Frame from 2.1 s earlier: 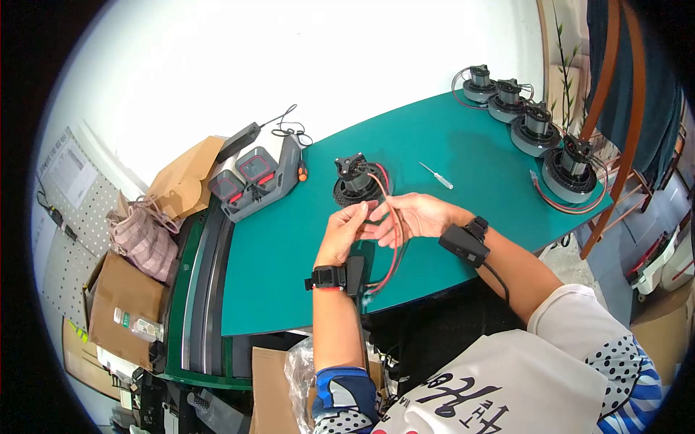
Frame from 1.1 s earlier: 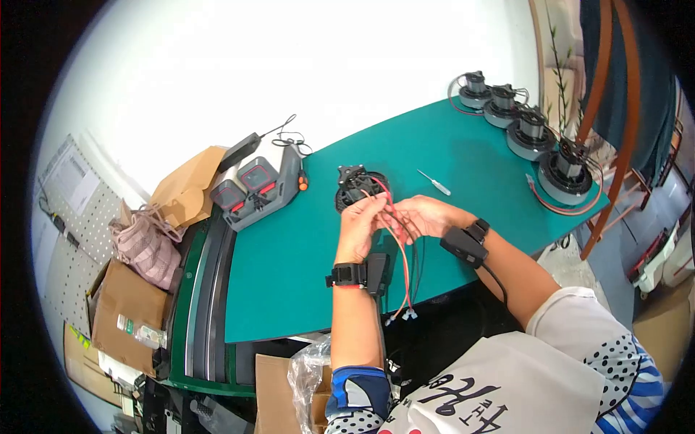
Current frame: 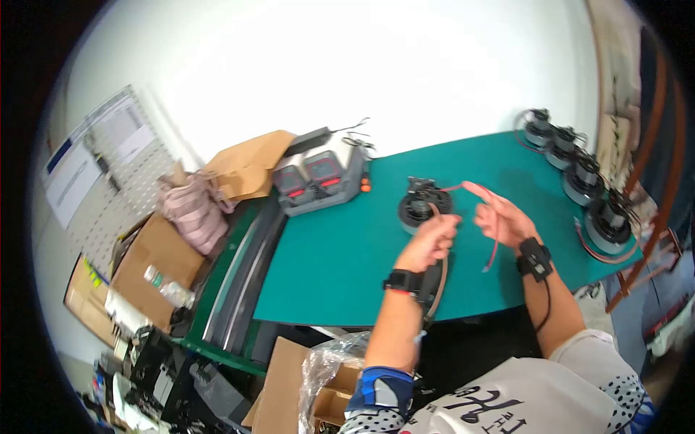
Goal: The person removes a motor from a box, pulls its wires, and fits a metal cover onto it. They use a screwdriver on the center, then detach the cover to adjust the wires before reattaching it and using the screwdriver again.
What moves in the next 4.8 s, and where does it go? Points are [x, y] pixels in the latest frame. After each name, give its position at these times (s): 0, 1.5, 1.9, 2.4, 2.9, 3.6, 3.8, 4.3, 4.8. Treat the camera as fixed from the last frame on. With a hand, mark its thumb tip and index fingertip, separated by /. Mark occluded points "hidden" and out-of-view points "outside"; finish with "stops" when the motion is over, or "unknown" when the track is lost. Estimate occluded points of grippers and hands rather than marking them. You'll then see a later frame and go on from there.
left hand: [450, 218]/[458, 220] [458, 223]/[457, 227] [458, 222]/[459, 226] [455, 222]/[458, 224] [451, 223]/[454, 206] [453, 223]/[452, 215] [453, 224]/[453, 215] [454, 221]/[451, 215] [441, 211]/[450, 205]
right hand: [496, 193]/[468, 190] [500, 184]/[488, 183] [474, 206]/[465, 202] [478, 202]/[473, 207] [479, 210]/[477, 204] [497, 183]/[486, 193] [501, 181]/[487, 188] [485, 198]/[483, 192] [450, 249]/[452, 231]

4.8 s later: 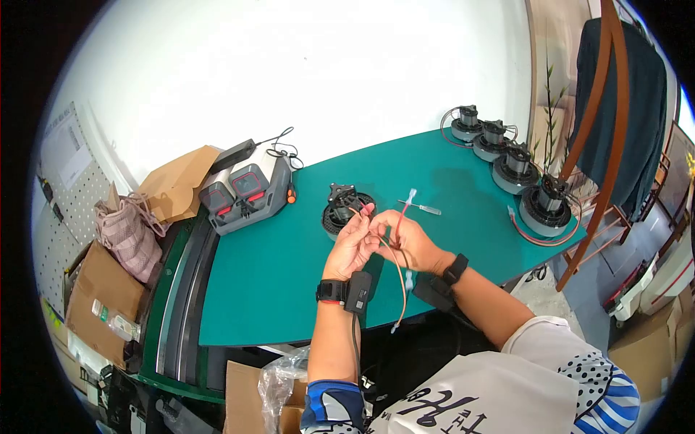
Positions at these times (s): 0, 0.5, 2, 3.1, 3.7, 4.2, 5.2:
left hand: [363, 216]/[373, 208] [363, 218]/[371, 212] [336, 210]/[342, 216] [352, 228]/[330, 210] [357, 232]/[321, 211] [360, 224]/[315, 206] [347, 217]/[334, 219]
right hand: [376, 253]/[375, 235] [403, 202]/[391, 206] [424, 187]/[405, 207] [394, 215]/[391, 226] [388, 238]/[381, 216] [388, 248]/[375, 217] [394, 207]/[420, 226]

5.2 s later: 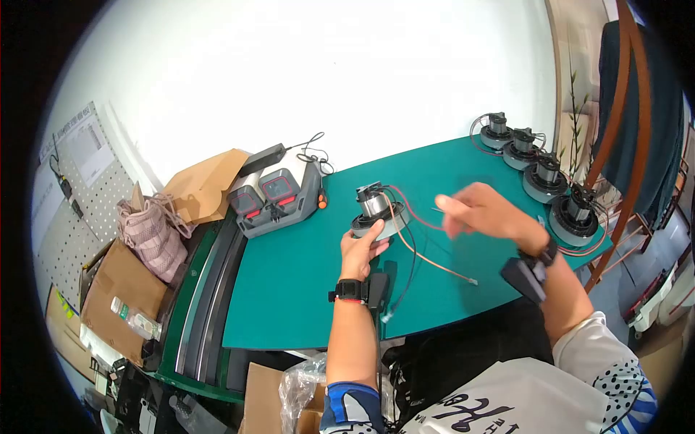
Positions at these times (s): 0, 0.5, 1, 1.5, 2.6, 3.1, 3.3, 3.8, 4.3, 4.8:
black motor with silver cover and wires: [377, 212] [382, 216] [351, 164] [401, 212] [412, 236] [411, 235] [410, 232] [413, 231] [411, 232] [400, 232]
left hand: [382, 224]/[368, 226] [370, 219]/[366, 214] [342, 175]/[316, 149] [384, 205]/[371, 178] [398, 237]/[386, 211] [375, 227]/[386, 229] [370, 227]/[377, 226] [375, 231]/[374, 224] [376, 231]/[373, 226] [374, 230]/[367, 215]
right hand: [435, 216]/[457, 235] [401, 262]/[418, 258] [331, 235]/[331, 217] [355, 257]/[352, 256] [423, 234]/[425, 212] [425, 236]/[426, 213] [429, 230]/[432, 207] [435, 228]/[430, 206] [432, 230]/[429, 207] [433, 236]/[428, 206]

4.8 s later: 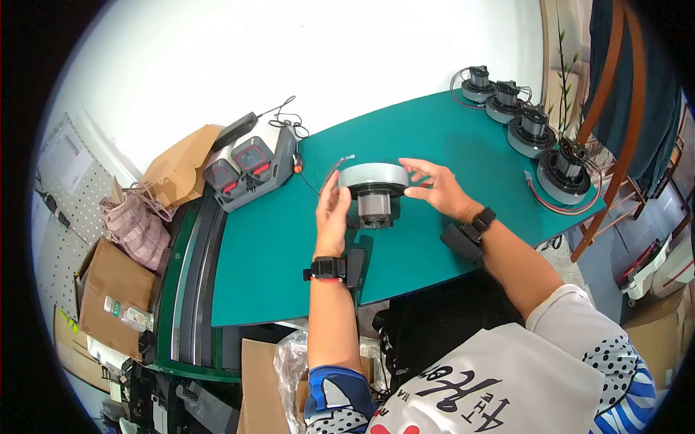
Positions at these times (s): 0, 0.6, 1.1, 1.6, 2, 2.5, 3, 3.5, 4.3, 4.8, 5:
black motor with silver cover and wires: [374, 190] [362, 199] [366, 193] [371, 199] [370, 200] [369, 198] [376, 184] [356, 184] [364, 185] [370, 185] [373, 184]
left hand: [346, 190]/[339, 174] [331, 189]/[337, 180] [334, 184]/[345, 178] [331, 190]/[341, 209] [347, 236]/[324, 225] [326, 256]/[296, 226] [392, 221]/[341, 168] [339, 188]/[329, 183] [328, 190]/[357, 197] [337, 190]/[364, 198] [347, 194]/[361, 194]
right hand: [409, 192]/[403, 161] [394, 206]/[395, 176] [394, 202]/[397, 174] [397, 206]/[396, 179] [396, 205]/[395, 180] [392, 204]/[393, 175] [389, 188]/[396, 160] [392, 199]/[391, 174] [388, 197]/[391, 175] [398, 186]/[398, 173] [396, 191]/[400, 174]

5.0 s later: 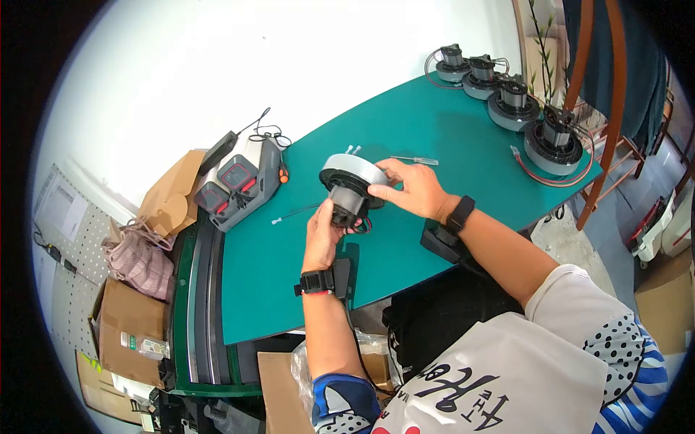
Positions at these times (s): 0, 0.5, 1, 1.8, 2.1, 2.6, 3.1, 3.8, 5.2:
black motor with silver cover and wires: [352, 186] [362, 187] [380, 195] [375, 191] [368, 182] [372, 200] [377, 210] [344, 194] [375, 193]
left hand: [327, 200]/[344, 197] [359, 221]/[342, 190] [338, 199]/[326, 191] [313, 196]/[310, 193] [335, 192]/[335, 194] [346, 194]/[332, 203] [356, 204]/[347, 199] [286, 193]/[294, 205] [311, 185]/[344, 177]
right hand: [374, 190]/[378, 171] [373, 194]/[378, 165] [385, 193]/[383, 162] [378, 180]/[382, 163] [380, 160]/[383, 151] [377, 194]/[370, 155] [375, 220]/[374, 179] [342, 198]/[343, 170] [399, 206]/[393, 173]

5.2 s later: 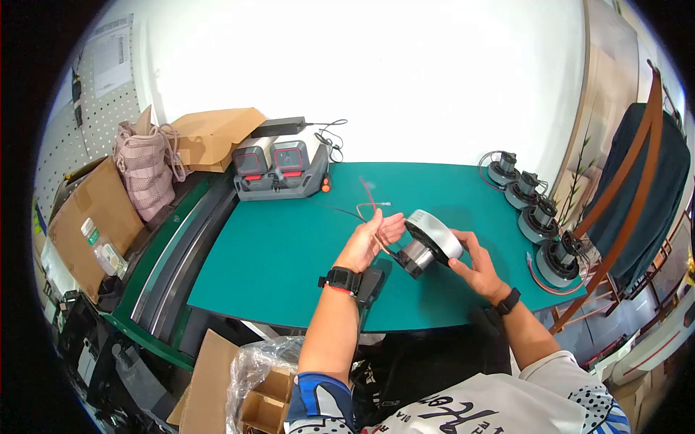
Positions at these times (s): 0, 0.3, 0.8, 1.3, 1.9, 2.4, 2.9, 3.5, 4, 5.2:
black motor with silver cover and wires: [428, 242] [426, 239] [424, 240] [414, 229] [419, 237] [418, 234] [419, 232] [412, 230] [411, 239] [388, 237]
small clear-handled screwdriver: [446, 227] [446, 227] [446, 227] [446, 227] [446, 227] [456, 233] [468, 234] [468, 248] [468, 248] hidden
left hand: [377, 208]/[400, 217] [379, 211]/[397, 218] [393, 221]/[401, 231] [309, 204]/[317, 223] [321, 207]/[329, 219] [321, 209]/[328, 221] [323, 210]/[332, 219] [317, 209]/[331, 217] [310, 207]/[326, 215] [362, 224]/[357, 203]
right hand: [450, 260]/[451, 234] [447, 257]/[449, 230] [422, 241]/[437, 221] [417, 233]/[429, 212] [458, 229]/[461, 219] [462, 235]/[466, 234] [474, 236]/[479, 235] [414, 241]/[424, 215] [419, 256]/[431, 222] [411, 223]/[408, 220]

